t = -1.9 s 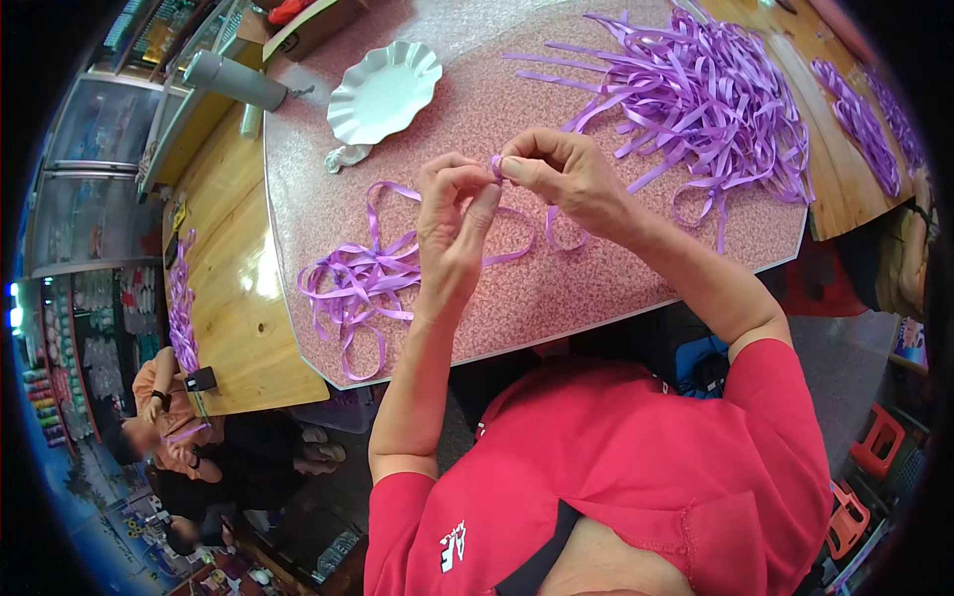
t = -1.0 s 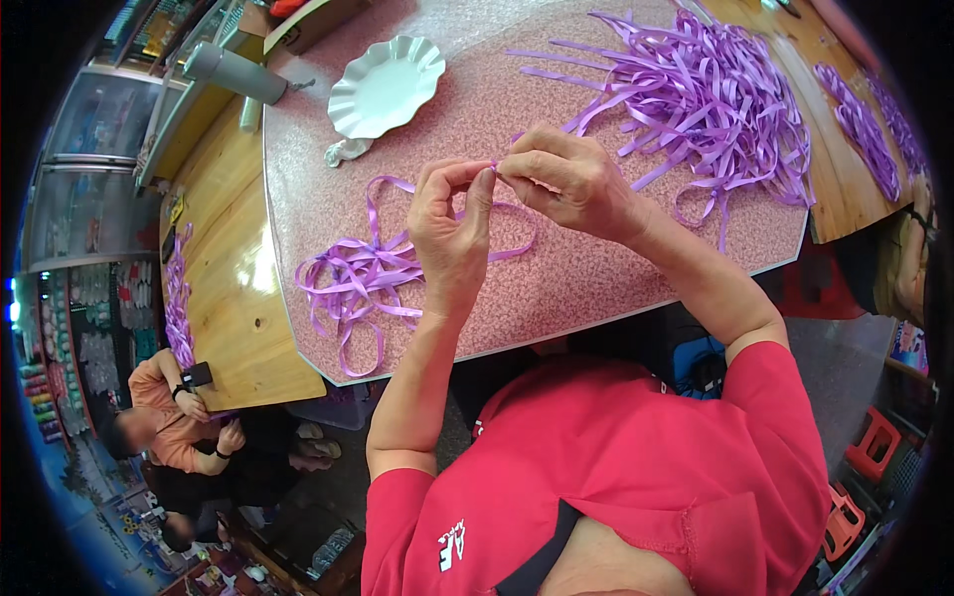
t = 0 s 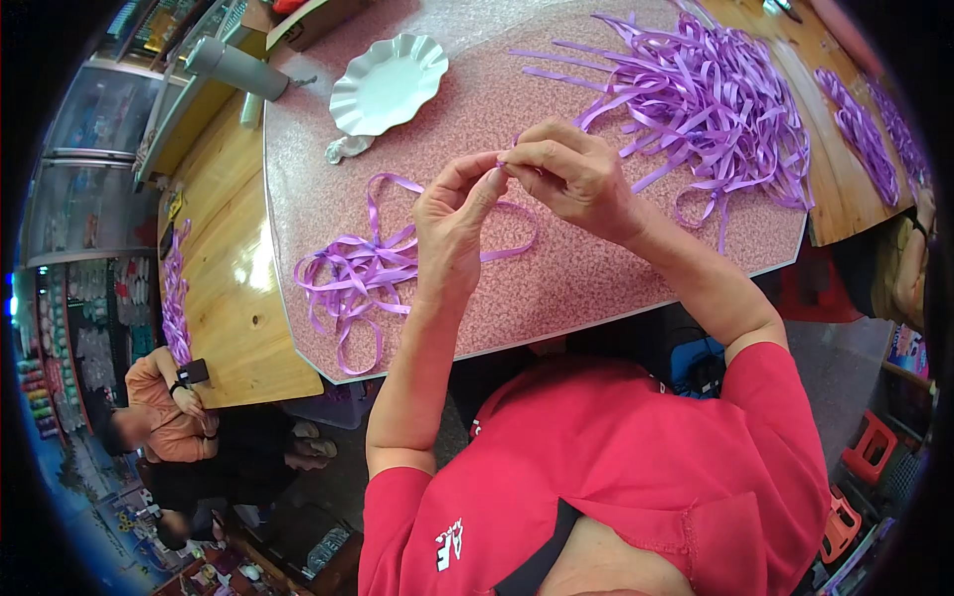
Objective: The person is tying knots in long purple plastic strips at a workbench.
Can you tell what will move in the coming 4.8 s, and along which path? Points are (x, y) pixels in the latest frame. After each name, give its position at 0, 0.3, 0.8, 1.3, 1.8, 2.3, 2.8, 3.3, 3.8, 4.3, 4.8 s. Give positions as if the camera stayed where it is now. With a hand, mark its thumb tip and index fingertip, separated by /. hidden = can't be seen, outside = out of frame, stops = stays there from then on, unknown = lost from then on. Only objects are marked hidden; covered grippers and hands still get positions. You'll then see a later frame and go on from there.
left hand: (498, 172)/(496, 152) (493, 164)/(498, 146) (456, 159)/(475, 167) (503, 168)/(509, 168) (488, 184)/(485, 186) (487, 166)/(479, 164) (490, 159)/(491, 176) (477, 160)/(499, 177) (483, 164)/(498, 178) (479, 199)/(470, 197) (512, 184)/(508, 178)
right hand: (518, 166)/(512, 156) (516, 161)/(509, 157) (521, 146)/(514, 142) (519, 151)/(513, 150) (507, 166)/(500, 150) (508, 179)/(507, 172) (510, 176)/(505, 164) (513, 175)/(515, 171) (515, 170)/(504, 159) (514, 160)/(506, 151) (512, 161)/(510, 172)

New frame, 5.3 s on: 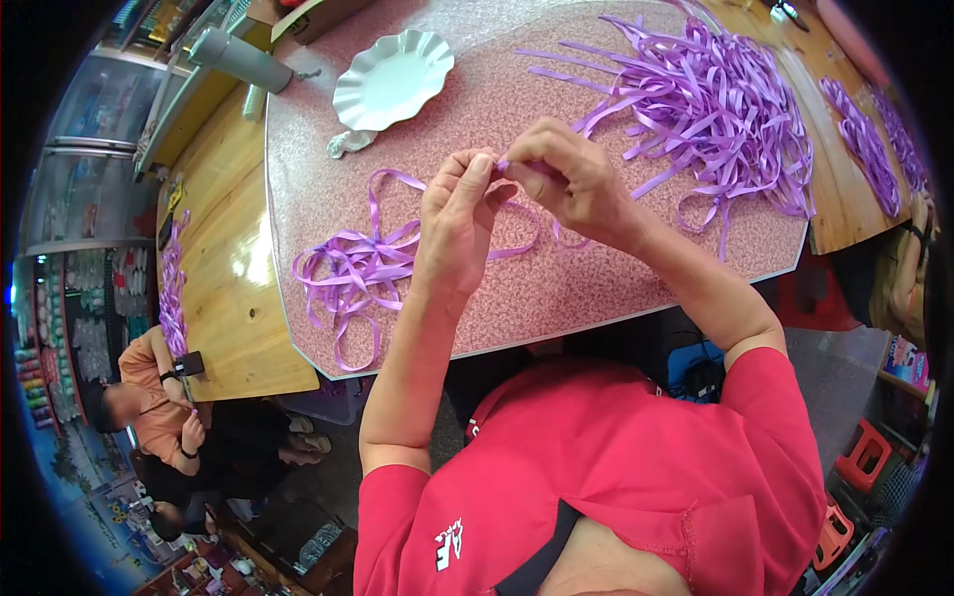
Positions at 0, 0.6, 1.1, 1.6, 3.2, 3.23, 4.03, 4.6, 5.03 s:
left hand: (483, 158)/(491, 153) (498, 174)/(494, 153) (503, 162)/(495, 158) (503, 167)/(479, 157) (486, 154)/(496, 158) (484, 153)/(495, 157) (492, 166)/(498, 158) (506, 171)/(495, 156) (507, 171)/(493, 170)
right hand: (513, 170)/(509, 158) (519, 174)/(515, 158) (520, 161)/(522, 153) (520, 155)/(513, 166) (518, 166)/(521, 160) (516, 166)/(520, 160) (519, 160)/(519, 158) (525, 149)/(517, 167) (524, 149)/(516, 160)

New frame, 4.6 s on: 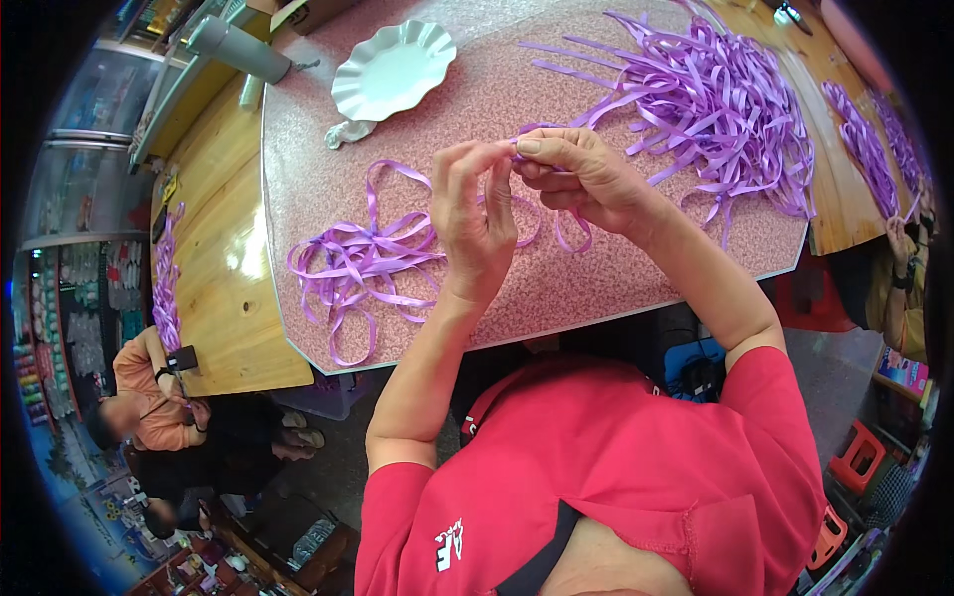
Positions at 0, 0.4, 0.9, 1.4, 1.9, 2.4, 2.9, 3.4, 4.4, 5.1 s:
long purple plastic strip: (516, 149) (515, 150) (512, 153) (536, 169) (538, 179) (544, 188) (560, 192) (566, 202) (538, 212) (539, 194)
left hand: (509, 163)/(499, 148) (510, 163)/(496, 162) (506, 165)/(499, 165) (527, 176)/(520, 171) (534, 182)/(534, 179) (535, 185)/(537, 184) (544, 186)/(541, 166) (557, 217)/(548, 209) (526, 216)/(516, 192) (523, 218)/(508, 208)
right hand: (530, 141)/(521, 160) (528, 142)/(519, 153) (523, 162)/(513, 150) (545, 174)/(541, 165) (552, 188)/(548, 175) (561, 196)/(559, 177) (578, 191)/(583, 182) (581, 203)/(585, 200) (551, 213)/(542, 204) (553, 199)/(547, 193)

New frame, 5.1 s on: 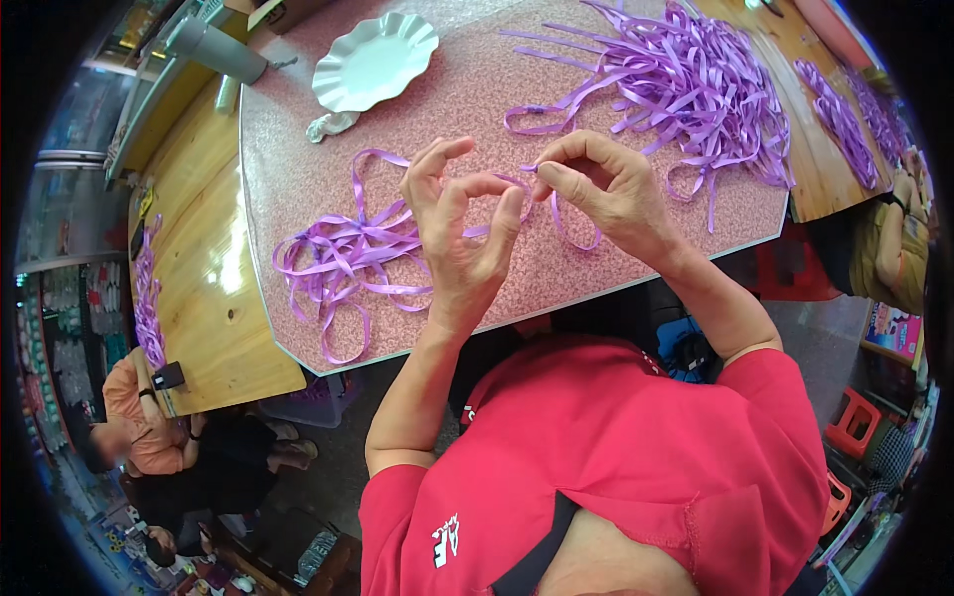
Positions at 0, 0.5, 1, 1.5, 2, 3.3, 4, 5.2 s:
long purple plastic strip: (534, 170) (518, 176) (519, 181) (514, 180) (518, 181) (531, 184) (529, 186) (543, 188)
left hand: (519, 194)/(503, 185) (518, 192)/(506, 181) (518, 196)/(510, 185) (515, 194)/(503, 184) (519, 192)/(508, 180) (526, 195)/(518, 180) (524, 197)/(518, 186) (530, 198)/(533, 180)
right hand: (548, 173)/(540, 169) (538, 187)/(531, 175) (538, 190)/(529, 177) (536, 187)/(527, 169) (540, 191)/(531, 178) (541, 179)/(534, 184) (538, 187)/(531, 188) (554, 193)/(542, 196)

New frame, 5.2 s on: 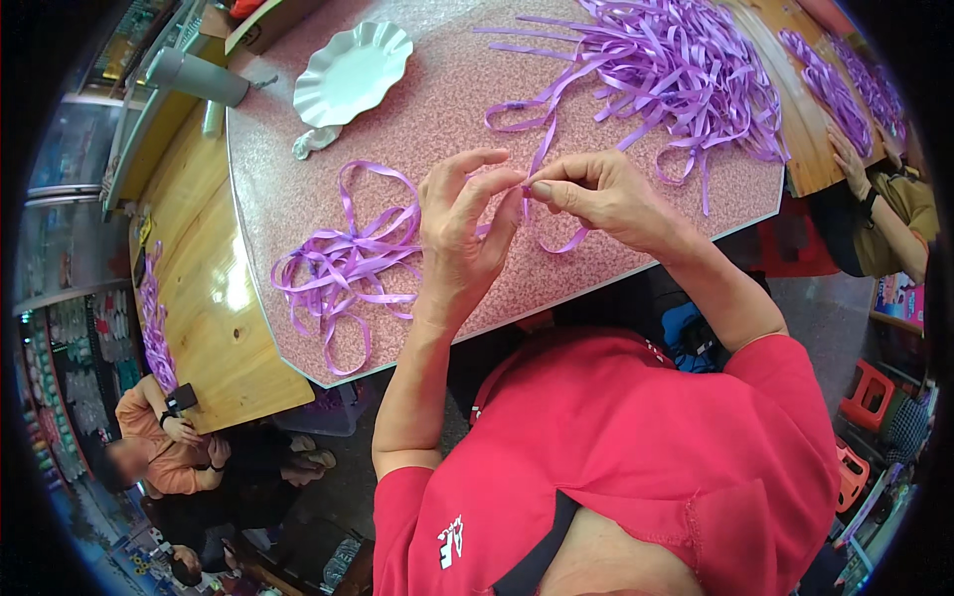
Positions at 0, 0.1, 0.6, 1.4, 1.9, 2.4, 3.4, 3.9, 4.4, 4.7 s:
long purple plastic strip: (528, 185) (528, 184) (526, 186) (531, 210) (628, 188) (642, 138) (483, 191) (488, 195) (483, 192) (490, 186)
left hand: (516, 196)/(516, 177) (518, 197)/(515, 180) (513, 198)/(512, 184) (503, 257)/(500, 259) (583, 227)/(577, 210) (433, 226)/(432, 219) (455, 207)/(462, 211) (462, 198)/(460, 179) (475, 193)/(469, 202) (482, 183)/(473, 193)
right hand: (538, 189)/(528, 192) (537, 190)/(526, 193) (532, 192)/(526, 198) (532, 251)/(541, 245) (770, 151)/(733, 171) (813, 65)/(794, 52) (496, 192)/(489, 179) (496, 199)/(492, 192) stops

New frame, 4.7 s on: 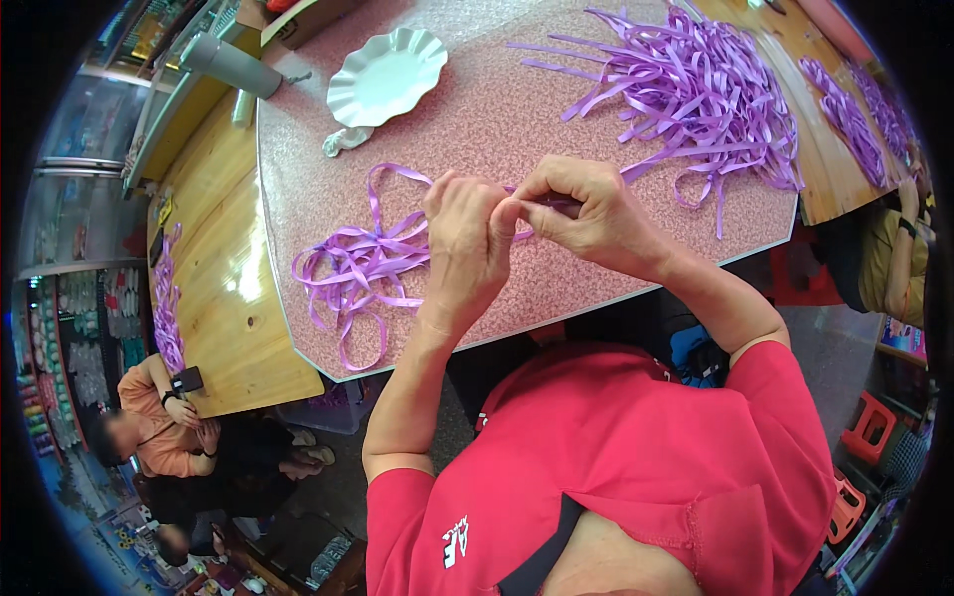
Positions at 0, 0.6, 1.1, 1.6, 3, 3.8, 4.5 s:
left hand: (508, 195)/(498, 204) (504, 201)/(504, 205) (509, 199)/(517, 211) (511, 221)/(515, 217) (492, 183)/(506, 181) (503, 193)/(495, 185) (499, 191)/(493, 174)
right hand: (521, 208)/(523, 202) (526, 203)/(521, 190) (533, 206)/(526, 195) (540, 195)/(525, 184) (523, 203)/(520, 189) (522, 190)/(517, 178) (520, 173)/(508, 184)

